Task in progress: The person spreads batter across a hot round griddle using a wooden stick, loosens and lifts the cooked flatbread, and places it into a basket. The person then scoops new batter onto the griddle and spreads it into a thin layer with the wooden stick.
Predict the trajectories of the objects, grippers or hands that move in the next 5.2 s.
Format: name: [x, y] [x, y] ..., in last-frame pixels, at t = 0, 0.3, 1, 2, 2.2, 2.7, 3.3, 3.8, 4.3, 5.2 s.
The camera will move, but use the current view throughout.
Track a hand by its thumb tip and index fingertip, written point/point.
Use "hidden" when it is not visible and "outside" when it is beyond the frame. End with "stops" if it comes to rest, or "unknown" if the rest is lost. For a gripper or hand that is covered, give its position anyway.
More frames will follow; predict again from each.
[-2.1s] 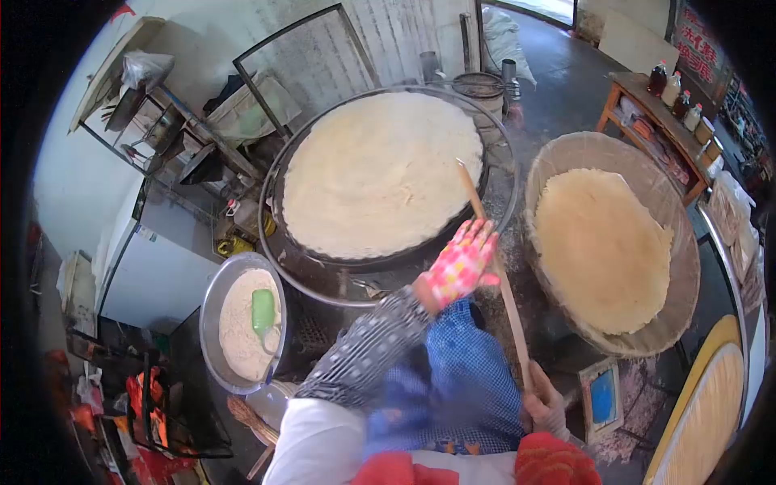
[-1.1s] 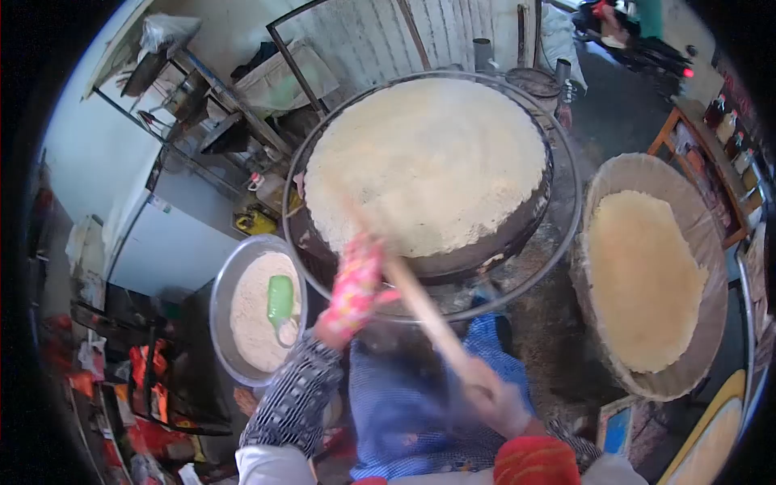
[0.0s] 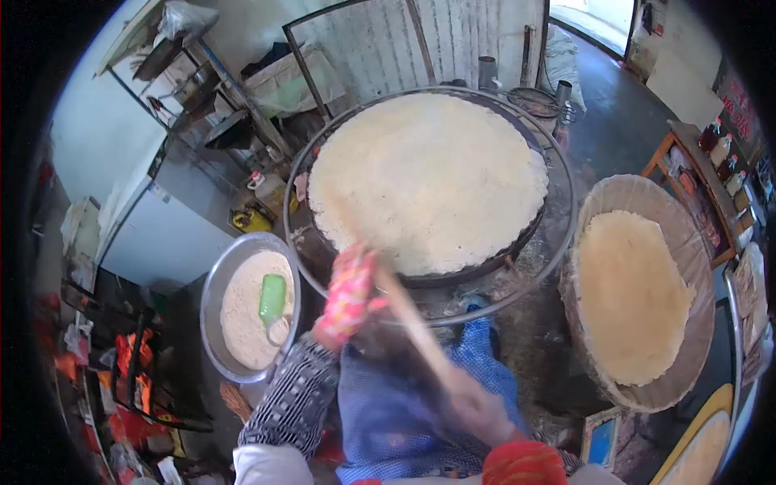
pale wooden spreading stick: [400, 301] [530, 272] [391, 302] [370, 247] [351, 295] [477, 300] [375, 297] [393, 317] [482, 302] [494, 265]
left hand: [394, 302]/[375, 252] [521, 265]/[522, 233] [386, 308]/[369, 258] [357, 233]/[347, 217] [342, 289]/[328, 256] [465, 281]/[459, 258] [346, 313]/[341, 295] [428, 363]/[409, 330] [487, 306]/[473, 259] [495, 251]/[486, 219]
right hand: [458, 401]/[461, 373] [523, 375]/[527, 356] [450, 409]/[454, 385] [415, 313]/[411, 295] [414, 368]/[414, 343] [505, 393]/[493, 373] [444, 379]/[443, 355] [482, 423]/[481, 402] [527, 415]/[517, 397] [510, 371]/[509, 352]

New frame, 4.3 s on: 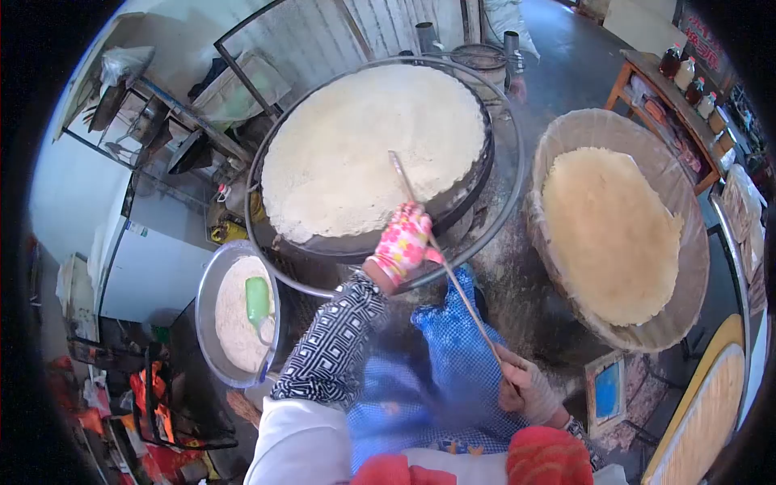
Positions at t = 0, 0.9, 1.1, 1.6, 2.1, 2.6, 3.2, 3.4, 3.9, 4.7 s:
pale wooden spreading stick: [444, 262] [436, 214] [386, 204] [341, 248] [311, 282] outside [238, 478] [230, 468] [212, 442] [212, 442]
blue-handled scraper: [605, 392] [605, 392] [605, 392] [605, 392] [605, 392] [605, 392] [611, 385] [599, 389] [386, 296] [397, 252]
left hand: [443, 264]/[422, 220] [443, 207]/[430, 178] [389, 199]/[373, 175] [292, 293]/[280, 271] [442, 314]/[438, 304] [417, 370]/[381, 342] [462, 348]/[464, 322] [385, 378]/[380, 357] [375, 376]/[368, 367] [278, 267]/[282, 258]
right hand: [501, 372]/[489, 353] [473, 327]/[473, 308] [437, 296]/[431, 282] [429, 311]/[430, 290] [405, 319]/[404, 302] outside/[282, 475] [602, 391]/[628, 387] [566, 402]/[593, 384] [408, 294]/[394, 286] [405, 237]/[407, 238]

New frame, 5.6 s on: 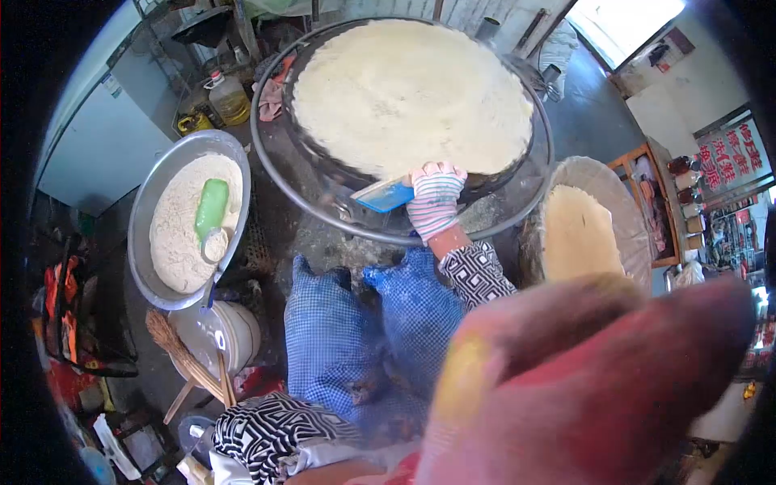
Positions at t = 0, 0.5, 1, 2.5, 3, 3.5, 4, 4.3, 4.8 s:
blue-handled scraper: [387, 194] [388, 172] [383, 160] [333, 118] [330, 110] [330, 109] [344, 108] [349, 100] hidden
large round flatbread: [412, 99] [407, 91] [407, 85] [419, 82] [423, 80] [412, 75] [413, 78] [423, 87] [409, 96]
left hand: [481, 450]/[398, 278] outside [336, 373]/[308, 330] [420, 273]/[416, 265] [349, 293]/[313, 259] unknown
right hand: [409, 176]/[414, 175] [415, 159]/[417, 159] [404, 146]/[408, 145] [357, 118]/[350, 113] [352, 110]/[350, 109] [357, 110]/[355, 107] [368, 106]/[369, 107] [388, 106]/[389, 96] [377, 117]/[377, 113]

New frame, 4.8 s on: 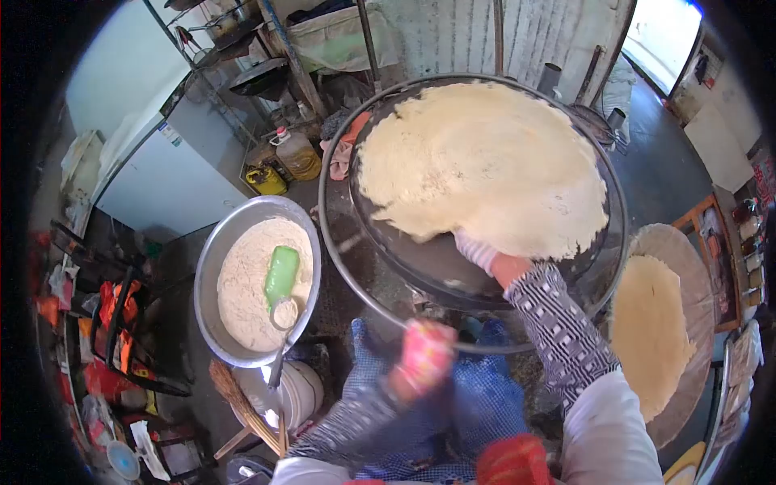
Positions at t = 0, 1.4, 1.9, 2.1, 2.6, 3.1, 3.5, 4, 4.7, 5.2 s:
blue-handled scraper: hidden [606, 261] [598, 464] [601, 459] [597, 464] stops
large round flatbread: [483, 167] [495, 178] [508, 204] [509, 204] [534, 218] [622, 304] [687, 307] [647, 336] stops
left hand: [445, 346]/[444, 339] [461, 311]/[477, 259] [470, 247]/[448, 210] [485, 252]/[459, 216] [511, 274]/[486, 233] [422, 432]/[416, 407] [412, 430]/[407, 409] [415, 423]/[411, 402] [410, 484]/[404, 469] outside
right hand: [453, 212]/[452, 202] [618, 295]/[618, 287] [596, 476]/[606, 475] [588, 461]/[601, 464] [585, 303]/[572, 302] [727, 312]/[726, 303] [732, 288]/[732, 287] [610, 359]/[609, 356] [491, 384]/[487, 376] [302, 465]/[306, 463]

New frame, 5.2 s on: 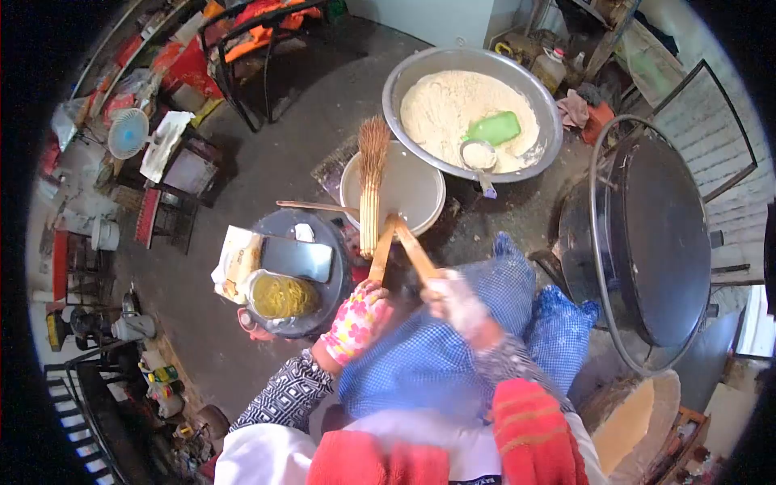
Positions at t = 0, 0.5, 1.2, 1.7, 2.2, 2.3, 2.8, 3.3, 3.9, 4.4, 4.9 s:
pale wooden spreading stick: [382, 255] hidden hidden hidden hidden hidden [409, 278] stops
orange-brown wooden spreading stick: [416, 253] [647, 259] [637, 302] [643, 321] [663, 398] [695, 412] [685, 334] [688, 332] [681, 324] [672, 327] [679, 338]
metal ladle with blue handle: [478, 155] [478, 155] [516, 151] [534, 151] [556, 151] [539, 136] [541, 151] [645, 195] [684, 234] [677, 297] [672, 314]
left hand: [388, 308]/[389, 301] [470, 230]/[464, 216] [486, 158]/[493, 144] [526, 179]/[524, 179] [526, 183]/[528, 189] [504, 181]/[511, 182] [496, 196]/[500, 199] [593, 230]/[604, 234] [646, 259]/[648, 254] [628, 265]/[651, 272] [625, 286]/[646, 287]
right hand: [430, 282]/[426, 283] [605, 408]/[591, 394] [577, 384]/[576, 374] [583, 388]/[583, 382] [642, 403]/[639, 404] [654, 419]/[651, 415] [634, 349]/[629, 346] [622, 367]/[612, 363] [635, 339]/[630, 333] [631, 340]/[627, 345] [642, 352]/[640, 353]

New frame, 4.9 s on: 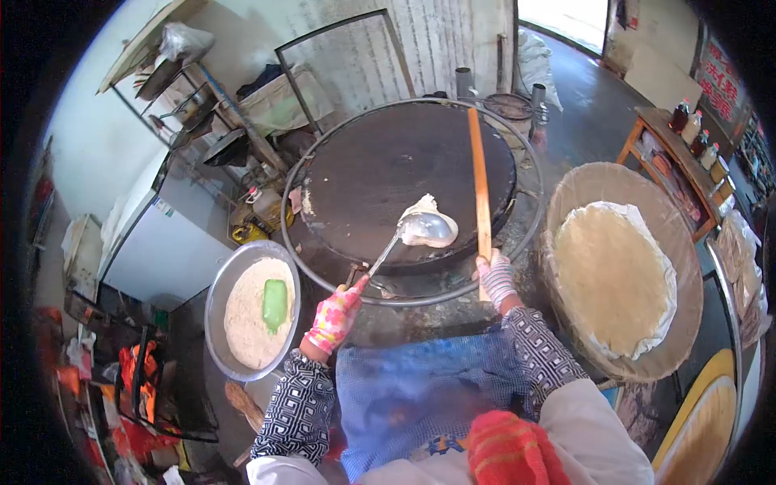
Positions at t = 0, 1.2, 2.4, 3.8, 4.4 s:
orange-brown wooden spreading stick: [483, 200] [399, 241] [475, 228] [482, 226] [463, 222]
metal ladle with blue handle: [426, 228] [286, 325] stops
left hand: [355, 302]/[364, 278] [373, 322]/[367, 299] [424, 314]/[418, 302] [413, 322]/[404, 300] [387, 314]/[375, 296]
right hand: [482, 257]/[486, 256] [459, 290]/[470, 289] [506, 269]/[506, 271] [510, 267]/[514, 268] [510, 276]/[520, 273]

